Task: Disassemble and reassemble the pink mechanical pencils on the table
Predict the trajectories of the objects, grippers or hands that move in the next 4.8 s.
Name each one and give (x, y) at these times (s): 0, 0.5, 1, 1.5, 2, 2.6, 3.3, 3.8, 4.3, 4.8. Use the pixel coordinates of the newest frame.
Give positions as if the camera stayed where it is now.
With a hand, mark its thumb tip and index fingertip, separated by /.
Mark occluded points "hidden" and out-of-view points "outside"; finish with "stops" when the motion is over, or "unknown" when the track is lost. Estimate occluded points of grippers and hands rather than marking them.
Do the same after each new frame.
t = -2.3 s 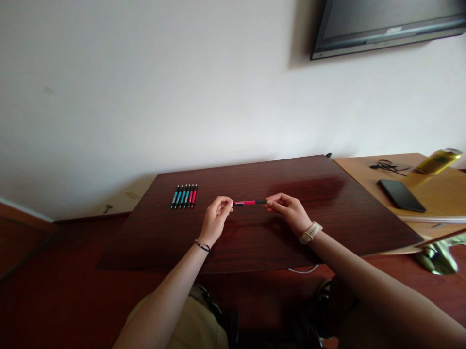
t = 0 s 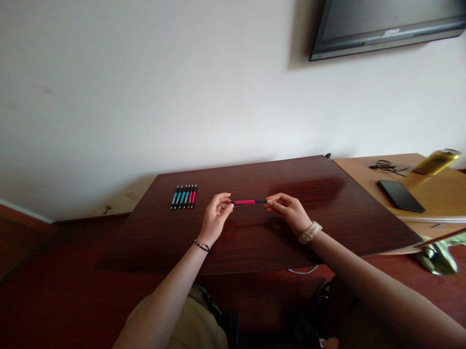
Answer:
pink pen barrel: (244, 202) (245, 202) (244, 203) (244, 202) (241, 202) (230, 201) (229, 201) (237, 201) (242, 208) (243, 211)
black pen grip with silver tip: (261, 202) (261, 202) (261, 202) (262, 201) (262, 201) (269, 197) (282, 198) (284, 199) stops
thin white pen refill: hidden hidden hidden hidden hidden (254, 196) (270, 200) stops
left hand: (233, 205)/(231, 198) (234, 205)/(233, 200) (235, 205)/(234, 202) (233, 204)/(234, 203) (229, 201)/(229, 210) (218, 200)/(219, 209) (216, 200)/(218, 208) (225, 199)/(225, 206) (232, 205)/(232, 213) (234, 208)/(234, 214)
right hand: (269, 202)/(269, 201) (269, 203)/(269, 201) (269, 203)/(268, 202) (270, 202)/(269, 202) (270, 202)/(269, 202) (278, 198)/(277, 197) (289, 198)/(289, 198) (285, 195)/(279, 192) (273, 200)/(254, 209) (272, 201)/(255, 211)

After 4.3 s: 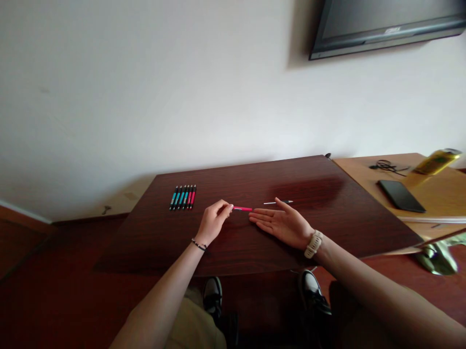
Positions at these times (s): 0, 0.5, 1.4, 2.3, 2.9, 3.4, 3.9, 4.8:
pink pen barrel: (242, 208) (243, 212) (230, 202) (229, 208) (230, 202) stops
small white click plunger: hidden (255, 214) (257, 210) (257, 210) (255, 212) (251, 215) (251, 216) (233, 208)
small white click cam: hidden hidden (262, 210) (261, 210) (259, 212) (256, 215) stops
left hand: (232, 206)/(231, 214) (234, 208)/(233, 215) (223, 205)/(222, 206) (231, 218)/(225, 219) (234, 216)/(233, 215) (245, 218)/(246, 219) (247, 217)/(246, 220) (230, 207)/(230, 211)

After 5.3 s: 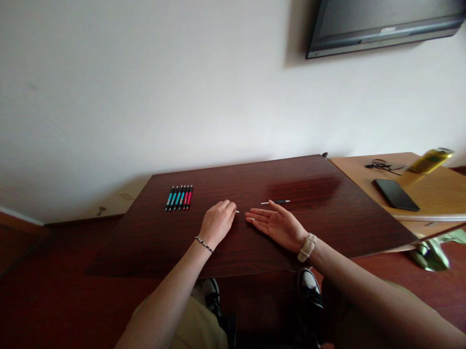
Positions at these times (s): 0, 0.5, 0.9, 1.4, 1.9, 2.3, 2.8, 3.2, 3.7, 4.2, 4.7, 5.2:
left hand: (234, 211)/(234, 213) (235, 208)/(236, 211) (229, 206)/(231, 208) (229, 207)/(231, 209) (228, 205)/(230, 205) (247, 218)/(250, 217) (247, 218)/(249, 220) (241, 214)/(242, 216) (245, 215)/(246, 216) (235, 205)/(238, 208) stops

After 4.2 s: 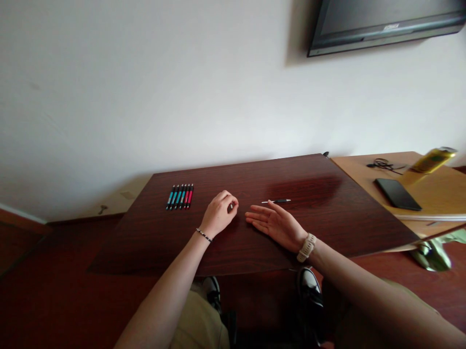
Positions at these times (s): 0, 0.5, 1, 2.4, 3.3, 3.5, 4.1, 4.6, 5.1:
black pen grip with silver tip: (282, 201) (282, 201) (282, 201) (272, 204) (261, 209) (259, 209) (275, 206) (286, 204) (286, 205)
thin white pen refill: (266, 203) (266, 203) (266, 203) (259, 205) (254, 209) (251, 209) (243, 209) (234, 211) (244, 212)
left hand: (236, 205)/(238, 207) (235, 206)/(237, 207) (234, 206)/(236, 207) (238, 209)/(241, 209) (252, 211)/(252, 211) (252, 210)/(254, 210) (235, 210)/(236, 213) (225, 213)/(226, 215) (235, 212)/(236, 215)
right hand: (267, 203)/(252, 208) (267, 203)/(253, 209) (267, 203)/(253, 209) (271, 204)/(268, 204) (260, 210)/(256, 209) (258, 209)/(254, 208) (276, 206)/(272, 204) (289, 203)/(285, 202) (278, 204)/(274, 200)

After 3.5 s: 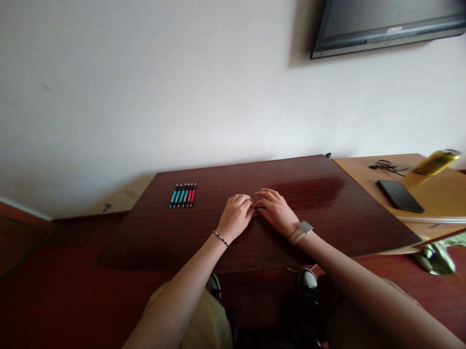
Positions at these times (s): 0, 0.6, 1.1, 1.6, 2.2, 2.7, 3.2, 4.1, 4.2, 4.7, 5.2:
black pen grip with silver tip: (259, 207) (275, 204) (286, 203) stops
thin white pen refill: (252, 208) (244, 208) (235, 210) (244, 211) (258, 208) (254, 208) (244, 207) (253, 203) (251, 204) (245, 207) (246, 206)
left hand: (253, 210)/(254, 209) (236, 209)/(237, 211) (226, 212)/(227, 214) (236, 211)/(237, 213) (253, 208)/(254, 210) (247, 209)/(248, 212) (236, 209)/(236, 212) (248, 222)/(250, 220) (247, 224)/(249, 224) stops
right hand: (259, 209)/(255, 207) (276, 205)/(273, 204) (289, 203)/(286, 202) (279, 203)/(275, 199) (256, 210)/(254, 208) (262, 209)/(261, 210) (268, 213)/(266, 215) (256, 218)/(253, 219) (255, 217)/(253, 219) (249, 214)/(244, 214) (251, 216)/(248, 216)

